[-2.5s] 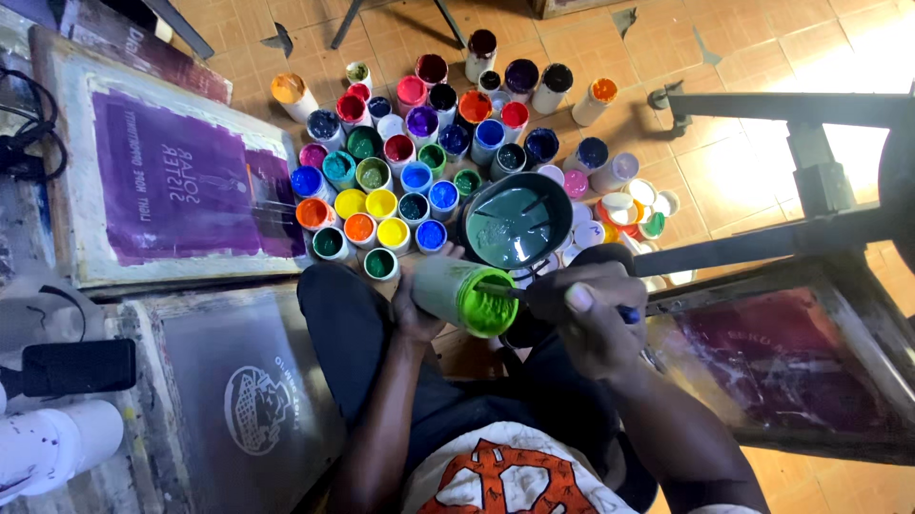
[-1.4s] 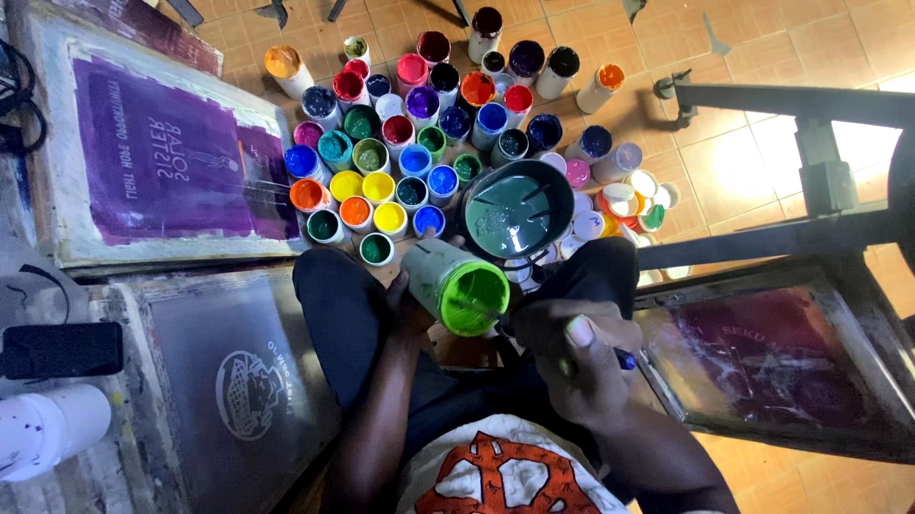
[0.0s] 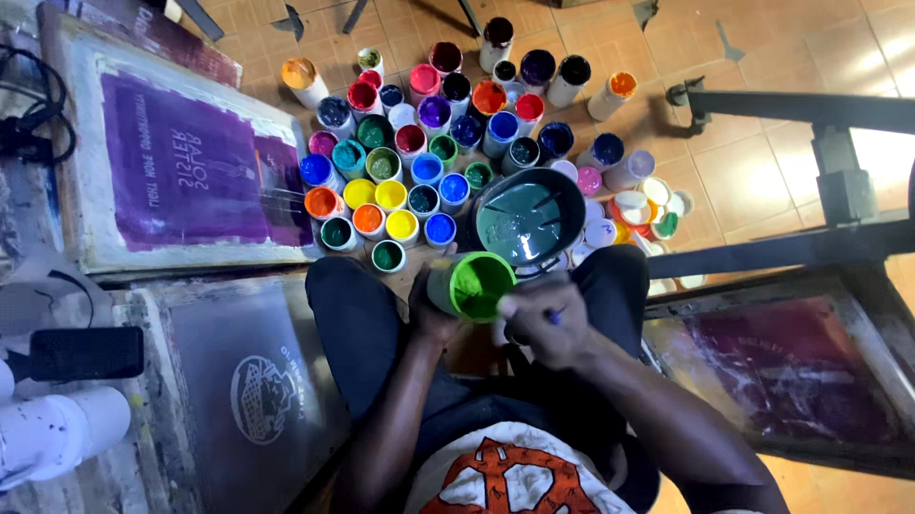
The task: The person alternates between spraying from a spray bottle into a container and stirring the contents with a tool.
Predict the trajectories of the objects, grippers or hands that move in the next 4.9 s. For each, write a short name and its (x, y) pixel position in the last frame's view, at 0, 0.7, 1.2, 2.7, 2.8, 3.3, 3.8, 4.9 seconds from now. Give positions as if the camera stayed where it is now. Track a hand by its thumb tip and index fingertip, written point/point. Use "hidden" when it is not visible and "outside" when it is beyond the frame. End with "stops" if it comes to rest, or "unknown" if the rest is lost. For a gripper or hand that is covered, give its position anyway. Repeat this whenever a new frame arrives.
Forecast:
jar of lime green ink: (472, 286) (473, 290) (478, 290) (484, 287) (477, 293) (475, 285) (438, 234) (400, 217)
blue-handled stirring knife: (523, 306) (520, 309) (531, 304) (549, 291) (536, 305) (538, 292) (524, 223) (451, 188)
left hand: (425, 260)/(453, 244) (433, 262)/(459, 245) (435, 266)/(459, 248) (445, 261)/(471, 244) (438, 263)/(463, 245) (431, 259)/(458, 244) (401, 217)/(420, 200) (358, 208)/(377, 198)
right hand: (497, 298)/(523, 340) (495, 315)/(515, 349) (506, 306)/(531, 337) (528, 286)/(551, 318) (512, 307)/(538, 337) (519, 297)/(530, 328) (554, 216)/(545, 206) (462, 266)/(467, 262)

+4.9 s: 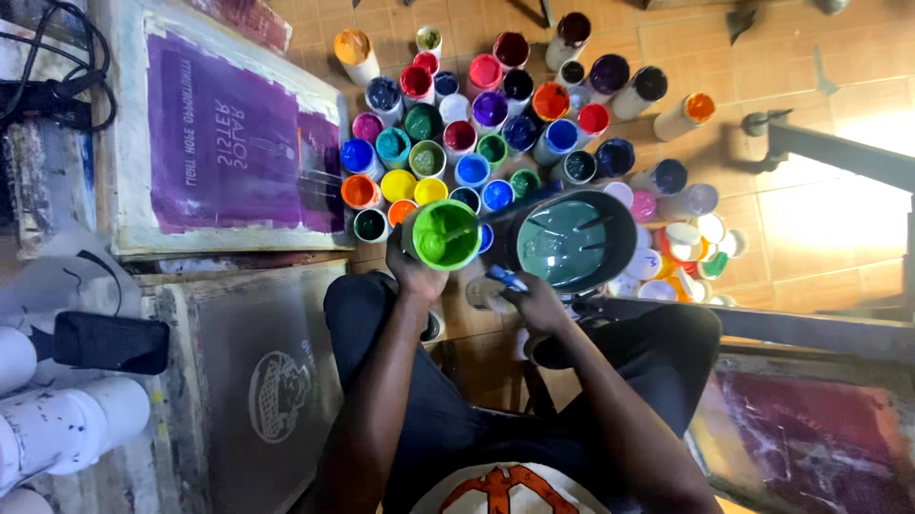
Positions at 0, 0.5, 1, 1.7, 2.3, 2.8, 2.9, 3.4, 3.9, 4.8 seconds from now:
blue-handled stirring knife: (500, 213) (510, 196) (506, 202) (521, 226) (530, 227) (532, 231) (530, 233) (525, 220) (529, 222) (524, 231)
white spray bottle with blue nozzle: (492, 288) (561, 294) (526, 341) (547, 347) (539, 345) (539, 348) (544, 347) (554, 343) (551, 343) (555, 353)
left hand: (399, 221)/(420, 211) (398, 222)/(423, 212) (386, 214)/(401, 207) (393, 213)/(409, 208) (396, 213)/(414, 207) (397, 213)/(415, 209) (398, 211)/(415, 208) (392, 210)/(410, 206) (398, 210)/(416, 208) (398, 209)/(407, 205)
right hand: (496, 291)/(502, 287) (550, 345)/(560, 321) (501, 325)/(495, 281) (484, 308)/(495, 289) (483, 301)/(491, 289) (485, 308)/(498, 297) (487, 307)/(498, 293) (506, 302)/(519, 288) (503, 307)/(512, 294) (514, 310)/(529, 301)

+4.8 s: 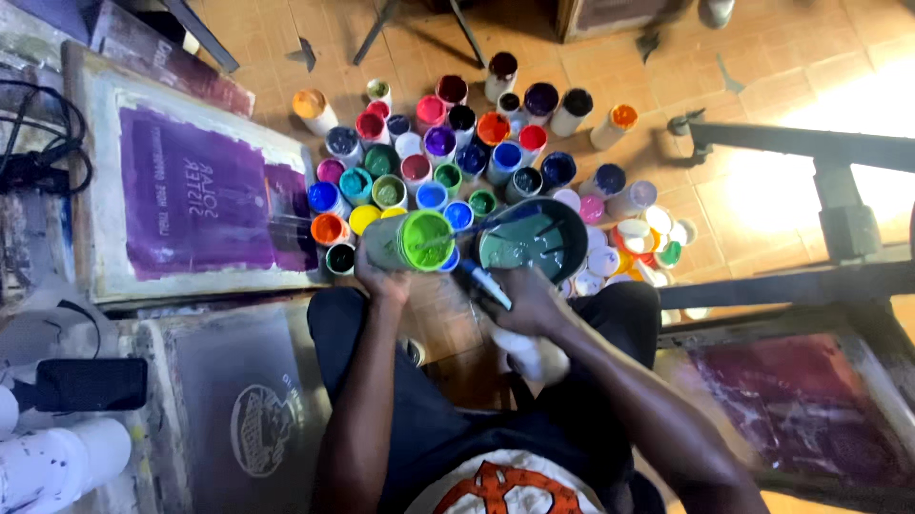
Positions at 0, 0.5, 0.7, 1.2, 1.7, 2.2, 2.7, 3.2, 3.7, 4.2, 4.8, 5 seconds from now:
jar of lime green ink: (412, 240) (415, 243) (418, 242) (409, 237) (395, 242) (406, 245) (437, 268) (447, 287) (456, 280) (453, 272) (468, 291) (461, 292)
blue-handled stirring knife: (480, 233) (486, 234) (489, 234) (472, 224) (447, 214) (458, 231) (499, 267) (518, 314) (527, 319) (526, 319) (524, 326) (511, 326)
white spray bottle with blue nozzle: (516, 330) (510, 323) (516, 340) (478, 313) (469, 302) (470, 313) (466, 346) stops
left hand: (363, 227)/(371, 223) (365, 230)/(373, 227) (367, 228)/(379, 224) (363, 231)/(375, 219) (347, 245)/(367, 230) (357, 240)/(374, 230) (384, 252)/(402, 248) (392, 264)/(411, 259) (404, 258)/(420, 255) (400, 254)/(416, 256) (435, 260)/(461, 267) (429, 257)/(455, 266)
right hand: (474, 297)/(488, 288) (465, 299)/(473, 290) (461, 301)/(475, 299) (461, 319)/(462, 304) (465, 317)/(465, 304) (475, 323)/(477, 314) (527, 252)/(509, 259) (540, 295)/(531, 341) (549, 327)/(554, 347) (556, 310)/(565, 348) (535, 315)/(538, 336) (509, 326)/(533, 353)

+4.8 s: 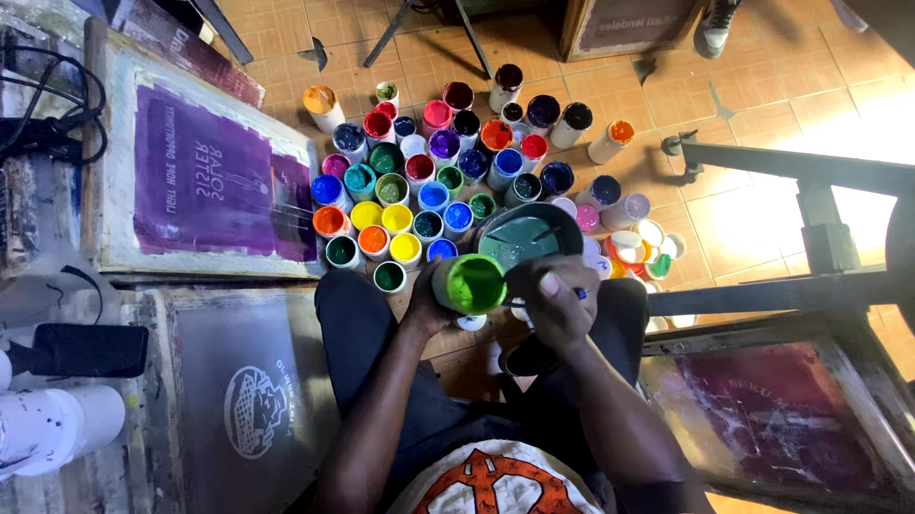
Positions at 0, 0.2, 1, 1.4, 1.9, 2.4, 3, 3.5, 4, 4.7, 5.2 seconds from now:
jar of lime green ink: (466, 284) (460, 284) (473, 292) (478, 287) (475, 300) (476, 305) (481, 298) (487, 296) (484, 296) (477, 297) (468, 287)
blue-handled stirring knife: (526, 298) (513, 301) (508, 294) (520, 286) (513, 293) (510, 312) (528, 297) (533, 288) (540, 295) (531, 319) (534, 314)
left hand: (436, 252)/(460, 261) (430, 248)/(455, 259) (454, 257)/(475, 275) (452, 260)/(470, 276) (451, 267)/(471, 281) (452, 269)/(469, 283) (450, 270)/(469, 282) (453, 264)/(473, 276) (450, 268)/(469, 278) (437, 260)/(456, 262) (422, 256)/(441, 255)
right hand: (538, 286)/(538, 311) (511, 299)/(532, 329) (490, 284)/(513, 312) (499, 284)/(523, 308) (495, 289)/(516, 313) (493, 312)/(513, 333) (516, 299)/(531, 322) (516, 278)/(523, 297) (529, 278)/(521, 292) (520, 321)/(542, 341) (535, 308)/(556, 329)

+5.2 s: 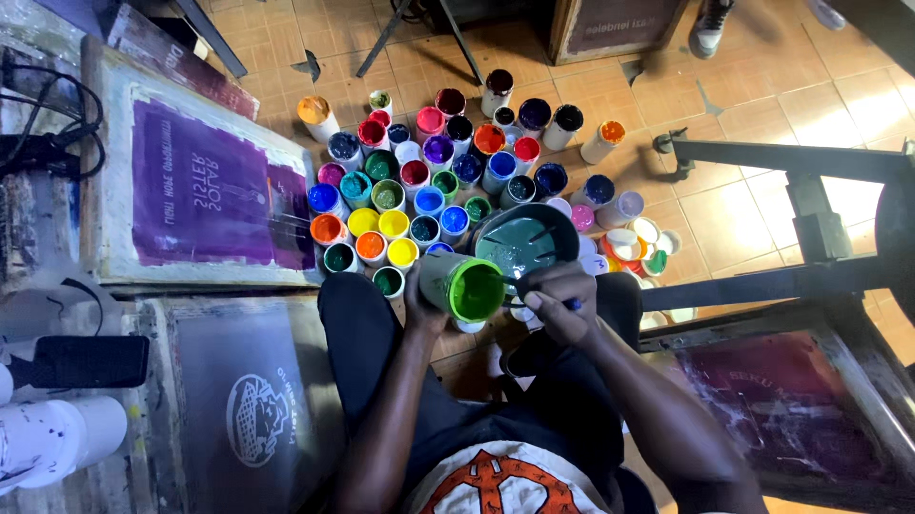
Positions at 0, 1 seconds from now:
right hand: (527, 298)/(549, 319) (548, 289)/(563, 313)

